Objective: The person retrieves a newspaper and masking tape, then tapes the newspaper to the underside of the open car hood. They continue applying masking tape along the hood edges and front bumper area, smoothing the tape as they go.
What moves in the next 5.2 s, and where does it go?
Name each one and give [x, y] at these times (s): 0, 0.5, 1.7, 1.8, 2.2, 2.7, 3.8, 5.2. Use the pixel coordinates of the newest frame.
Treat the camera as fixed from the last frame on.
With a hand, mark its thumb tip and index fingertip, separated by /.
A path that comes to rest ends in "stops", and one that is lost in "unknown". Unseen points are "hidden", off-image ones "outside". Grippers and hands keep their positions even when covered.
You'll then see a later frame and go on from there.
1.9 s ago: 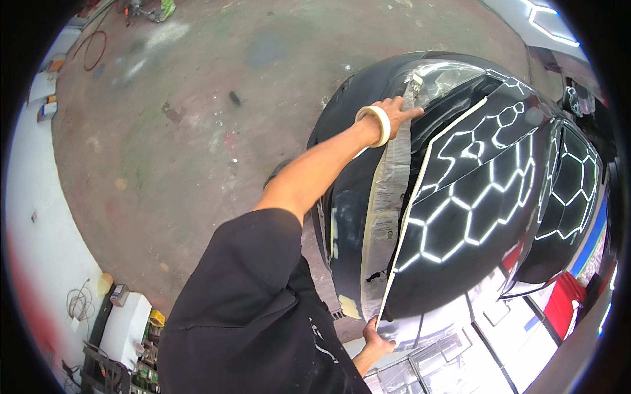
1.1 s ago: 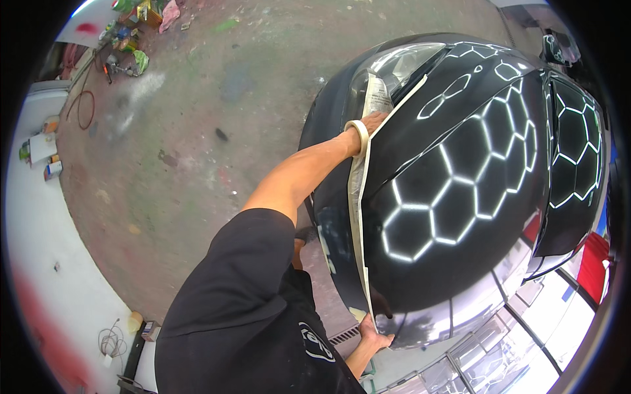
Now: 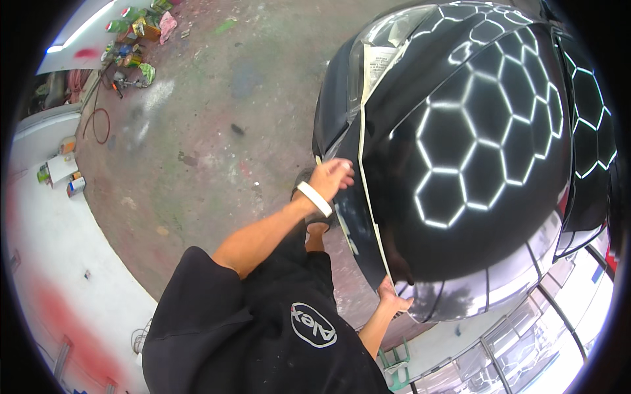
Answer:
black car hood: [471, 172] [467, 205] [470, 243] [469, 244] [464, 235] [472, 233] [470, 236] [460, 225]
roll of masking tape: [314, 199] [333, 252] [329, 209] [330, 201] [315, 147] [297, 121] [345, 192] [321, 158]
left hand: [346, 164]/[351, 165] [368, 232]/[371, 231] [359, 199]/[363, 199] [359, 189]/[363, 191] [343, 132]/[341, 135] [336, 98]/[324, 113] [386, 154]/[374, 125] [383, 127]/[365, 99]
right hand: [414, 298]/[399, 277] [408, 299]/[401, 274] [396, 292]/[395, 280] [396, 296]/[398, 285] [407, 306]/[407, 297] [419, 315]/[412, 302] [433, 312]/[436, 313] [420, 317]/[417, 311]

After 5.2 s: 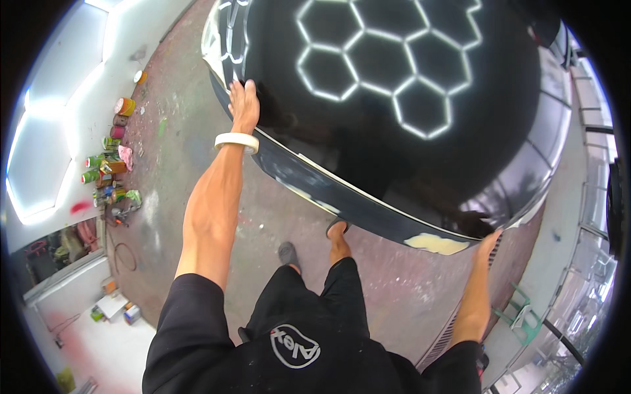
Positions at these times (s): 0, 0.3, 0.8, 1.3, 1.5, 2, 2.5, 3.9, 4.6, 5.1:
black car hood: [402, 77] [396, 78] [396, 82] [389, 90] [384, 94] [374, 73] [374, 56] [398, 58] stops
roll of masking tape: [237, 144] [216, 185] [266, 141] [262, 138] [258, 137] [259, 126] [257, 129] [216, 301] [211, 258] [209, 223]
left hand: [245, 79]/[230, 80] [214, 131]/[215, 129] [258, 97]/[239, 98] [253, 93]/[234, 94] [255, 92]/[232, 92] [257, 79]/[236, 79] [258, 73]/[233, 71] [218, 287]/[218, 291] [216, 228]/[221, 228] [225, 200]/[227, 204]
right hand: [500, 230]/[495, 228] [466, 271]/[458, 271] [445, 200]/[469, 203] [396, 164]/[428, 157] [396, 163]/[427, 155] [277, 120]/[285, 91] [271, 128]/[285, 94] [278, 156]/[282, 130] [281, 172]/[288, 145] [339, 288]/[339, 294]

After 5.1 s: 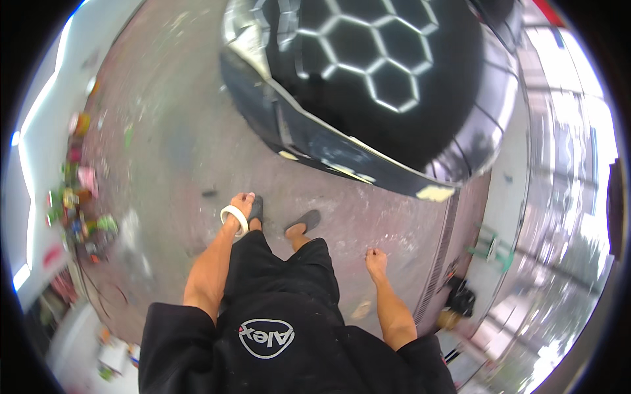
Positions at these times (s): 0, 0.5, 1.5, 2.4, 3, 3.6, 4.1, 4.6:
black car hood: [389, 67] [389, 67] [409, 78] [382, 48] stops
roll of masking tape: [234, 221] [313, 182] [305, 165] [282, 157] [307, 144] [313, 144] [318, 145] [312, 137]
left hand: [250, 193]/[247, 197] [351, 177]/[346, 164] [324, 128]/[296, 128] [292, 120]/[278, 111] [309, 112]/[307, 121] [316, 114]/[309, 125] [312, 114]/[308, 125] [301, 107]/[297, 107]
right hand: [369, 248]/[368, 253] [399, 208]/[401, 208] [449, 167]/[452, 178] [407, 156]/[421, 169] [301, 106]/[316, 111] [304, 106]/[320, 110] [304, 109]/[316, 112] [319, 108]/[333, 114]

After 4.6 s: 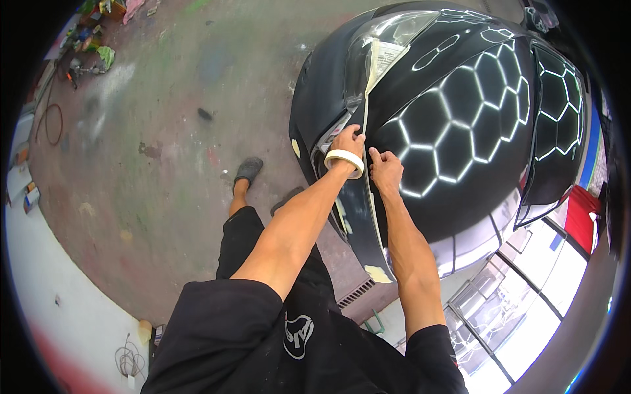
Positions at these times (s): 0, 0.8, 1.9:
roll of masking tape: [344, 164] [350, 143] [357, 219]
left hand: [362, 136]/[358, 130] [370, 117]/[359, 103] [371, 204]/[366, 200]
right hand: [372, 150]/[375, 164] [370, 154]/[372, 166] [289, 307]/[284, 306]

